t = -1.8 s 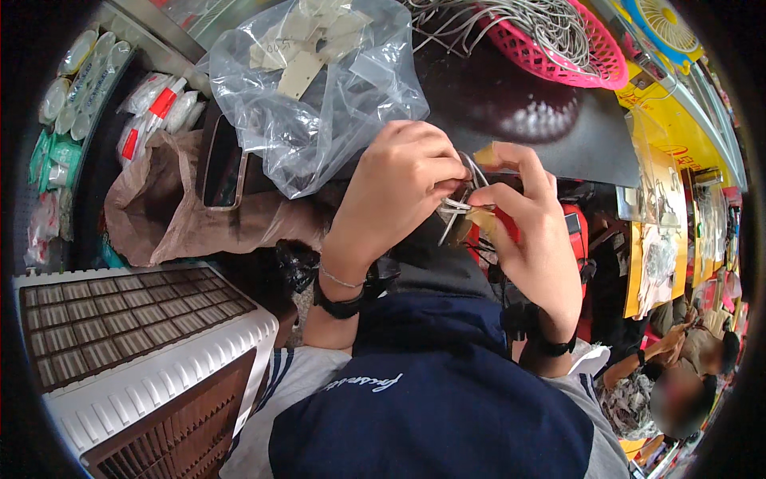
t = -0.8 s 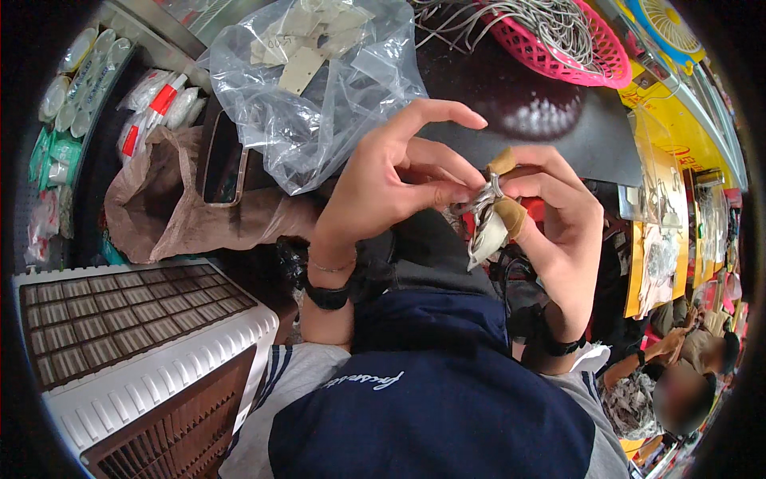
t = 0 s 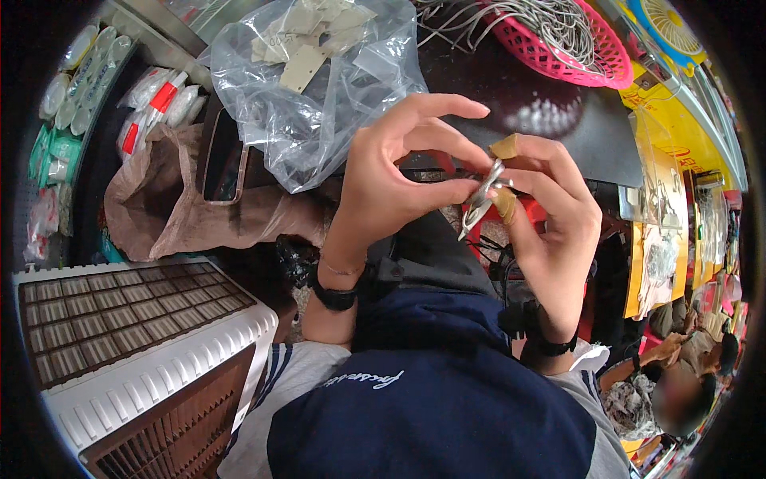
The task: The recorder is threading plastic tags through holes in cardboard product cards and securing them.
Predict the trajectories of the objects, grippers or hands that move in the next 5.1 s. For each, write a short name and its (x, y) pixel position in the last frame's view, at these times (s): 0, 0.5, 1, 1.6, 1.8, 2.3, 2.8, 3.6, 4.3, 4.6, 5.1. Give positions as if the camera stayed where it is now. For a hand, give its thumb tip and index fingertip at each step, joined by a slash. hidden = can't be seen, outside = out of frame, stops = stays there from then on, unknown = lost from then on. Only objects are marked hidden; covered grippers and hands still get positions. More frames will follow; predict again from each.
card bundle tied with grey cord: (478, 210) (475, 207) (455, 247) (440, 279) (440, 278) (441, 279) (401, 226) (495, 223) (646, 201) hidden hidden
left hand: (477, 190)/(473, 106) (472, 192)/(454, 125) (460, 147)/(425, 101) (436, 122)/(400, 90) (430, 119)/(390, 89) (336, 93)/(292, 84) (346, 94)/(301, 77) (353, 133)/(323, 97) (268, 112)/(262, 99) (288, 117)/(285, 103) (299, 119)/(292, 105)
right hand: (501, 196)/(502, 176) (507, 194)/(505, 171) (474, 221)/(484, 181) (453, 263)/(442, 157) (455, 268)/(436, 164) (456, 260)/(413, 180) (425, 224)/(432, 203) (519, 216)/(516, 202) (660, 193)/(664, 188) (664, 145)/(666, 137) (603, 56)/(596, 48)

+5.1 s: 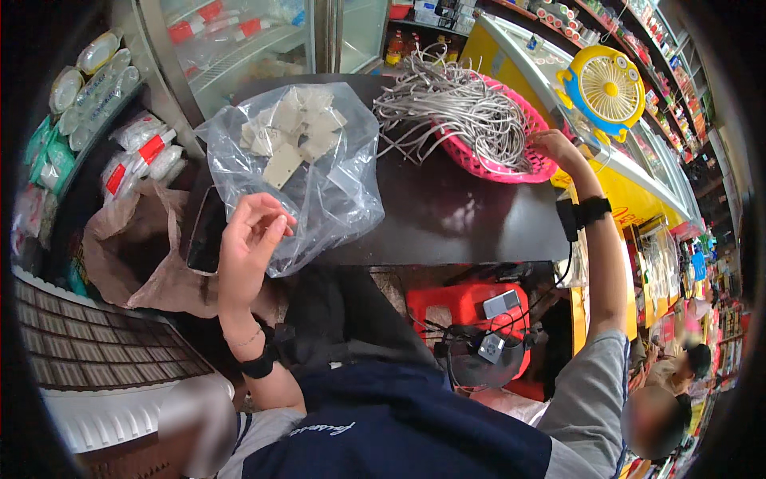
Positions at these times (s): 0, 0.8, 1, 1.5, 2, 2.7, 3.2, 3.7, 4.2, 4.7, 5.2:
plain beige punched cards: hidden hidden hidden hidden (277, 144) (372, 200) (346, 219) (357, 216) (349, 257) (356, 282) (367, 283)
brown printed card: hidden hidden hidden hidden hidden (479, 157) (416, 198) (452, 194) (382, 239) (377, 258) (392, 271)
left hand: (280, 221)/(275, 208) (284, 216)/(279, 203) (264, 192)/(252, 173) (279, 183)/(265, 154) (284, 178)/(262, 138) (354, 217)/(336, 189) (363, 244)/(354, 213) (343, 231)/(327, 187) (286, 237)/(392, 217) (306, 273)/(380, 226) (369, 328)/(370, 189)
right hand: (531, 146)/(525, 140) (526, 145)/(523, 137) (517, 141)/(514, 133) (516, 135)/(513, 131) (522, 128)/(532, 119) (518, 174)/(522, 149) (444, 232)/(447, 196) (465, 242)/(469, 206) (419, 279)/(419, 255) (401, 289)/(410, 266) (414, 281)/(424, 265)

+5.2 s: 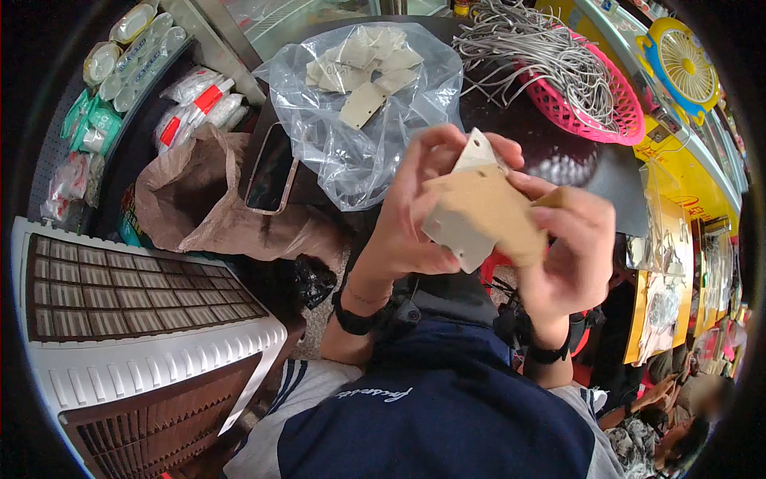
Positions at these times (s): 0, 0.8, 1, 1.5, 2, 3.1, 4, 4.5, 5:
plain beige punched cards: (461, 222) (459, 133) (453, 153) (445, 200) (460, 198) (499, 201) hidden hidden hidden
brown printed card: (491, 211) (481, 194) (481, 194) (468, 203) (489, 203) (482, 161) (433, 111) (423, 196) (336, 208)
grey cord: hidden hidden hidden hidden hidden hidden (522, 120) (520, 197) (501, 215)
left hand: (459, 277)/(468, 115) (485, 265)/(433, 100) (482, 268)/(435, 98) (472, 279)/(469, 115) (428, 188)/(480, 178) (479, 170)/(476, 126) (474, 193)/(441, 102) (393, 264)/(424, 194) (324, 275)/(335, 204)
right hand: (510, 228)/(529, 209) (511, 234)/(507, 209) (506, 240)/(505, 203) (489, 266)/(482, 203) (502, 256)/(507, 209) (490, 212)/(501, 165) (509, 188)/(487, 157) (582, 217)/(562, 157) (671, 188)/(671, 163)

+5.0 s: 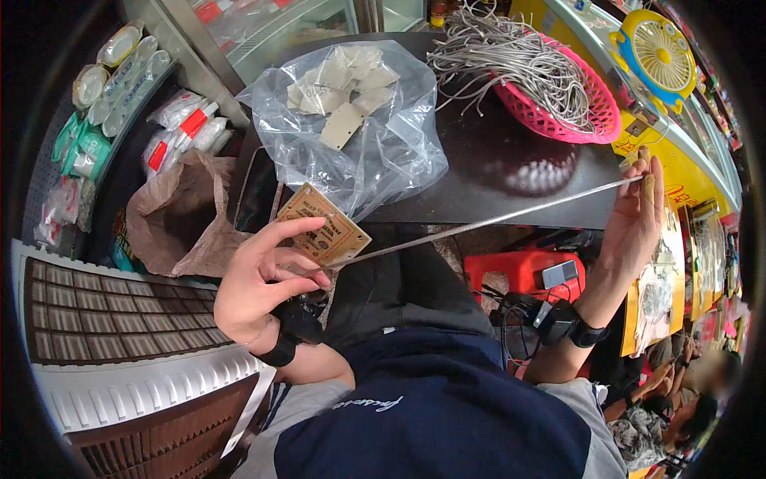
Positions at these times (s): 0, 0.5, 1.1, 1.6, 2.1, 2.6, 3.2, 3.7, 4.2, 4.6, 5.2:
plain beige punched cards: hidden (409, 245) (462, 232) (468, 237) (476, 243) (480, 243) (474, 240) (477, 229) (472, 220) hidden hidden
brown printed card: (321, 228) (380, 202) (430, 178) (428, 180) (440, 184) (442, 184) (438, 184) (441, 178) (433, 174) (426, 173) (459, 180)
grey cord: (479, 224) (324, 296) hidden hidden hidden hidden (492, 225) (488, 216) (489, 208) (474, 205) (489, 207)
left hand: (313, 293)/(320, 224) (381, 252)/(370, 186) (448, 221)/(438, 175) (458, 232)/(434, 173) (463, 238)/(446, 179) (467, 236)/(450, 181) (464, 233)/(440, 175) (465, 226)/(441, 178) (459, 218)/(432, 183) (459, 207)/(434, 192) (476, 220)/(466, 212)
right hand: (650, 180)/(649, 155) (596, 200)/(596, 173) (488, 227)/(486, 209) (479, 237)/(477, 218) (476, 242)/(476, 227) (476, 236)/(474, 224) (495, 232)/(501, 215) (491, 220)/(504, 214) (491, 218)/(504, 202) (481, 225)/(484, 200) (501, 213)/(501, 192)

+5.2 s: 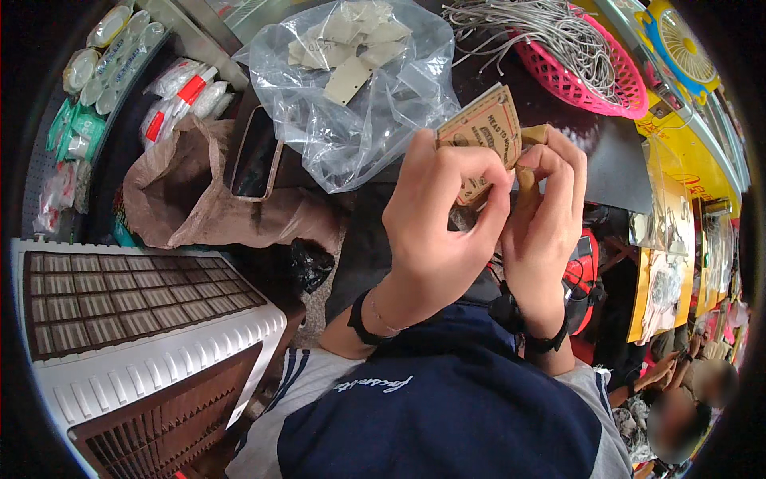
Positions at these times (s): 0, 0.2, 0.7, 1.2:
brown printed card: (481, 138) (476, 138) (443, 118) (483, 121)
left hand: (500, 185)/(490, 174) (497, 184)/(487, 171) (474, 153)/(456, 138) (491, 169)/(498, 156)
right hand: (526, 180)/(528, 155) (529, 178)/(530, 155) (531, 209)/(533, 198) (511, 189)/(499, 181)

